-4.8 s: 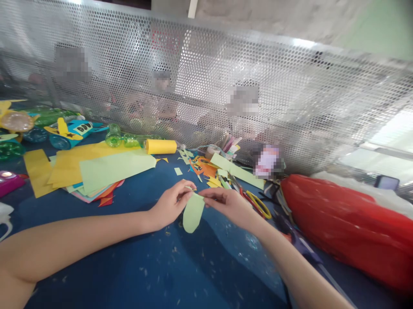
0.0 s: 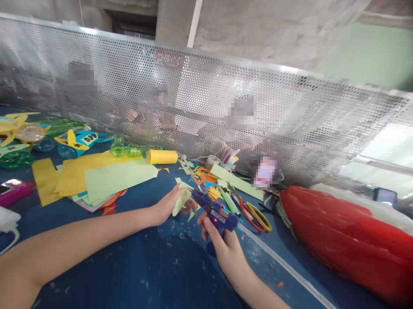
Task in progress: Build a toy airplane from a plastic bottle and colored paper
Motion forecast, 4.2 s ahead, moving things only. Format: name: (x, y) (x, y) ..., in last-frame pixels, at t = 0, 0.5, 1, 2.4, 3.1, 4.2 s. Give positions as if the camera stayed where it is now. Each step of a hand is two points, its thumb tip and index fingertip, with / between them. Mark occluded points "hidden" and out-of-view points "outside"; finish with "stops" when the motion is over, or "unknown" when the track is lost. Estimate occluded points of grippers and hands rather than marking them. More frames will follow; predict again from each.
light green rounded paper wing: (181, 200) (192, 208) stops
dark blue hot glue gun: (216, 215) (212, 218) (207, 219) (206, 218) (214, 213) (288, 249)
left hand: (188, 188)/(192, 197) (193, 195)/(196, 195) (193, 198)/(197, 199) stops
right hand: (205, 216)/(200, 222) (204, 223)/(202, 217) (201, 224)/(199, 219) (200, 222)/(196, 223) (206, 218)/(204, 216) (290, 236)/(288, 258)

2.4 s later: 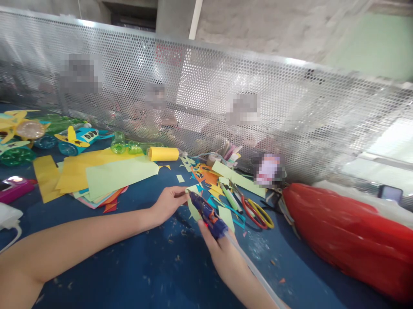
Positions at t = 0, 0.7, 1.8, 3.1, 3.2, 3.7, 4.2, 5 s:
light green rounded paper wing: (193, 207) (196, 204) (194, 204) (194, 206) (194, 207) (195, 213) stops
dark blue hot glue gun: (209, 216) (217, 210) (292, 246) (296, 248) stops
small light green paper strip: hidden hidden hidden (215, 189) (213, 185) (197, 195) (197, 195) (200, 196)
left hand: (194, 195)/(198, 195) (194, 195)/(198, 194) (193, 196)/(191, 192) (193, 193)/(198, 194) (194, 193)/(199, 193) (196, 198)/(202, 197) stops
right hand: (202, 219)/(198, 220) (208, 215)/(206, 213) (293, 233)/(290, 255) (219, 193)/(219, 195) (216, 190)/(216, 191) (206, 200)/(201, 200) (207, 200)/(200, 199) (204, 198)/(205, 195)

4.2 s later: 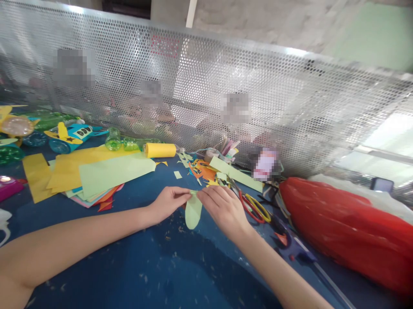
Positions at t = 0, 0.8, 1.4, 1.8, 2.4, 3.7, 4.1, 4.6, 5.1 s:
left hand: (194, 195)/(200, 194) (194, 194)/(199, 195) (193, 191)/(199, 193) (194, 195)/(198, 193) (193, 196)/(193, 195) (192, 194)/(190, 194) (192, 196)/(193, 196) stops

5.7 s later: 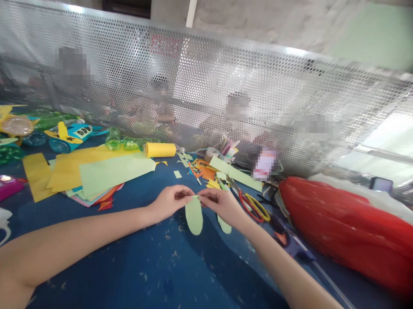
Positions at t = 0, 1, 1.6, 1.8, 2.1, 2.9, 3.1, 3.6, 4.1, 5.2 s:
light green rounded paper wing: (194, 215) (188, 209) (184, 195) (184, 194) (185, 196) (184, 198) (185, 198) (183, 196) (182, 206) (195, 202)
red-handled scissors: (243, 200) (239, 196) (209, 200) (206, 199) (204, 200) (203, 200) (204, 200) (236, 190) hidden hidden
left hand: (193, 198)/(195, 198) (191, 193)/(194, 192) (187, 178)/(186, 179) (188, 175)/(188, 177) (188, 176)/(190, 176) (189, 177)/(191, 178) (190, 177)/(190, 179) (189, 182)/(189, 179) (195, 190)/(194, 183) (193, 188)/(192, 184)
right hand: (199, 198)/(196, 199) (242, 196)/(246, 201) (198, 199)/(209, 200) (197, 201)/(208, 201) (195, 203)/(206, 201) (194, 203)/(207, 203) (195, 204)/(207, 204) (232, 189)/(240, 197) (205, 196)/(199, 189) (204, 189)/(201, 193)

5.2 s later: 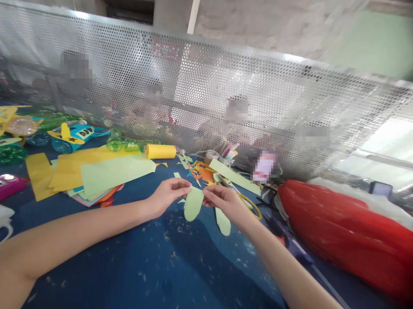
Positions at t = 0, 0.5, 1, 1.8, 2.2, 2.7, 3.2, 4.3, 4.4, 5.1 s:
light green rounded paper wing: (194, 203) (191, 207) (191, 203) (201, 202) (213, 205) (224, 215) (224, 215) (224, 215) (224, 215) hidden
dark blue hot glue gun: (290, 242) (290, 242) (290, 242) (290, 242) hidden hidden hidden (293, 243) (295, 237) (237, 205)
plastic bottle wrapped in yellow paper: (161, 151) (161, 151) (161, 151) (161, 151) (162, 151) (175, 158) (186, 191) (187, 197) (186, 196) (183, 186)
left hand: (193, 189)/(192, 186) (192, 188)/(191, 187) (192, 188)/(191, 187) (173, 165)/(174, 161) (155, 158)/(153, 141) (162, 163)/(161, 150) (177, 190)/(180, 176) (179, 204)/(183, 186) (179, 203)/(182, 185) (178, 194)/(177, 180)
right hand: (203, 190)/(200, 195) (200, 192)/(200, 195) (200, 196)/(198, 191) (209, 190)/(209, 190) (217, 193)/(215, 192) (224, 189)/(224, 187) (216, 189)/(211, 186) (281, 244)/(296, 271) (284, 241)/(289, 251) (222, 206)/(217, 207)

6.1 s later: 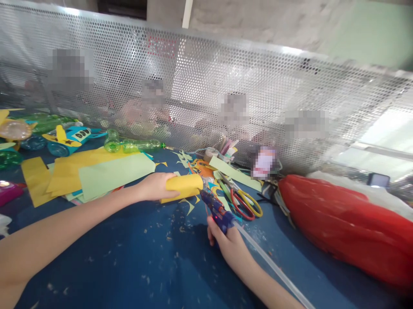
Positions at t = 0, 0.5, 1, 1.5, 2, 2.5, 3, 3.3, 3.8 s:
dark blue hot glue gun: (217, 211) (222, 211) (218, 214) (218, 215) (224, 212) (229, 210) (228, 210) (221, 214) (222, 214)
right hand: (208, 216)/(211, 238) (211, 215)/(214, 239) (208, 219)/(211, 243) (208, 219)/(211, 245) (213, 217)/(215, 242) (215, 215)/(217, 240) (215, 215)/(217, 241) (209, 219)/(213, 247) (212, 217)/(215, 244)

